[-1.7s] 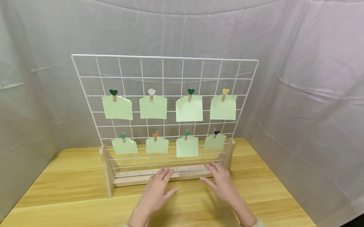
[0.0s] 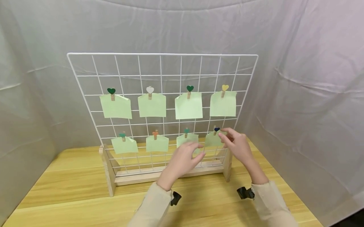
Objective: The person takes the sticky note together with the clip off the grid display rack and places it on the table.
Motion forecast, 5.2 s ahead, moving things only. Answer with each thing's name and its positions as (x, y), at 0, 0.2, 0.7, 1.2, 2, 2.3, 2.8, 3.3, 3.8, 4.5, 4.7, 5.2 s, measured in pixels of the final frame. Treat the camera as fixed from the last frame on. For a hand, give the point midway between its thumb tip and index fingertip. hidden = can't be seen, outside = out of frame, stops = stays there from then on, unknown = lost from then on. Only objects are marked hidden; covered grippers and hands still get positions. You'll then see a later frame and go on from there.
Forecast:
light green sticky note: (214, 140) (214, 140) (214, 140) (214, 140) (214, 140) (216, 141) (216, 142) (217, 142) (217, 144) (219, 151) (218, 153) (218, 160)
dark blue heart clip: (216, 131) (216, 131) (216, 131) (216, 131) (216, 131) (216, 130) (215, 130) (217, 128) (219, 130) (226, 135) (226, 137) (228, 146)
left hand: (206, 150) (209, 148) (212, 143) (212, 142) (210, 141) (211, 140) (210, 140) (210, 141) (209, 143) (211, 151) (210, 153) (210, 158)
right hand: (220, 133) (220, 130) (219, 127) (216, 127) (216, 128) (216, 128) (216, 129) (219, 126) (220, 128) (229, 133) (228, 136) (230, 143)

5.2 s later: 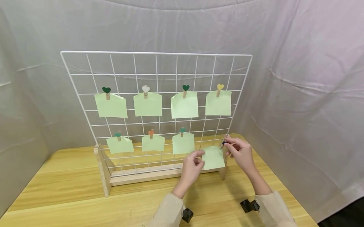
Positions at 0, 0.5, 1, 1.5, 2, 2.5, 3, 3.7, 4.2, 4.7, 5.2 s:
light green sticky note: (213, 158) (212, 163) (214, 169) (217, 177) (218, 183) (223, 187) (229, 189) (231, 190) (230, 191) stops
dark blue heart clip: (224, 144) (224, 152) (226, 161) (227, 170) (232, 176) (237, 180) (241, 183) (242, 185) stops
left hand: (205, 157) (204, 162) (206, 168) (209, 176) (211, 183) (215, 187) (220, 190) (224, 190) (222, 191) (222, 190) (221, 187)
right hand: (225, 142) (227, 151) (229, 160) (231, 168) (235, 174) (239, 177) (242, 179) (243, 181) (243, 182) (243, 182) (244, 179)

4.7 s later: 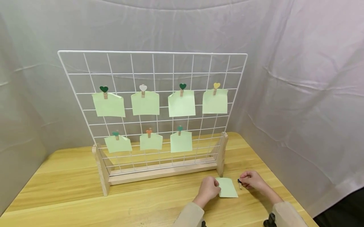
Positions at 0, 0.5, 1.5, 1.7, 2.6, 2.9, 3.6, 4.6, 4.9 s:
left hand: (219, 187) (218, 185) (209, 174) (206, 172) (198, 164) (194, 161) (187, 156) (174, 147) (173, 145)
right hand: (240, 179) (241, 176) (231, 164) (228, 162) (214, 152) (209, 148) (195, 139) (183, 127) (181, 127)

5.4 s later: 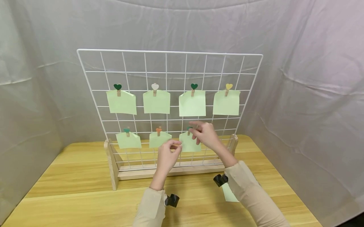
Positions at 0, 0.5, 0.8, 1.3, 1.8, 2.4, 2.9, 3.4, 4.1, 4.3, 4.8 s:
light green sticky note: (190, 143) (190, 143) (191, 143) (190, 143) (190, 143) (190, 143) (192, 145) (193, 148) (193, 152) (193, 152) (194, 157)
teal heart clip: (189, 131) (189, 131) (189, 130) (189, 130) (189, 130) (190, 131) (193, 129) (195, 129) (200, 136) (201, 138) (203, 145)
left hand: (183, 145) (183, 144) (183, 144) (183, 144) (184, 144) (184, 145) (185, 147) (186, 151) (186, 154) (186, 155) (187, 159)
right hand: (189, 127) (189, 127) (189, 127) (190, 128) (190, 128) (192, 129) (195, 127) (198, 127) (201, 134) (202, 136) (205, 143)

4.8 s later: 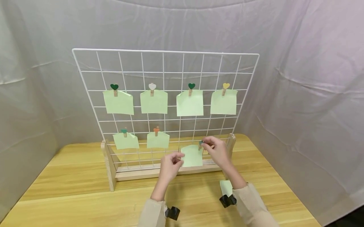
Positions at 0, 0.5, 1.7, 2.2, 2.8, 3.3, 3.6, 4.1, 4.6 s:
light green sticky note: (192, 156) (193, 160) (194, 170) (196, 174) (198, 179) (202, 183) (204, 185) (206, 188) (206, 190)
teal heart clip: (201, 144) (202, 150) (208, 166) (210, 171) (214, 176) (217, 184) (217, 188) (218, 192) (218, 193)
left hand: (185, 159) (186, 162) (187, 173) (189, 176) (192, 181) (196, 185) (198, 186) (199, 189) (199, 190)
right hand: (203, 143) (204, 147) (210, 163) (213, 170) (217, 173) (219, 180) (219, 184) (219, 188) (219, 189)

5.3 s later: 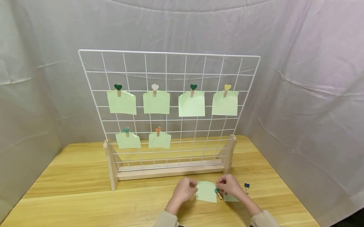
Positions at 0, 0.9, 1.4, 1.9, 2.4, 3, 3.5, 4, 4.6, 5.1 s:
left hand: (199, 187) (190, 178) (183, 172) (176, 168) (171, 165) (165, 160) (162, 155) (159, 149) (154, 142) (149, 138)
right hand: (217, 185) (208, 172) (202, 168) (195, 164) (190, 162) (181, 156) (174, 149) (170, 140) (166, 133) (159, 130)

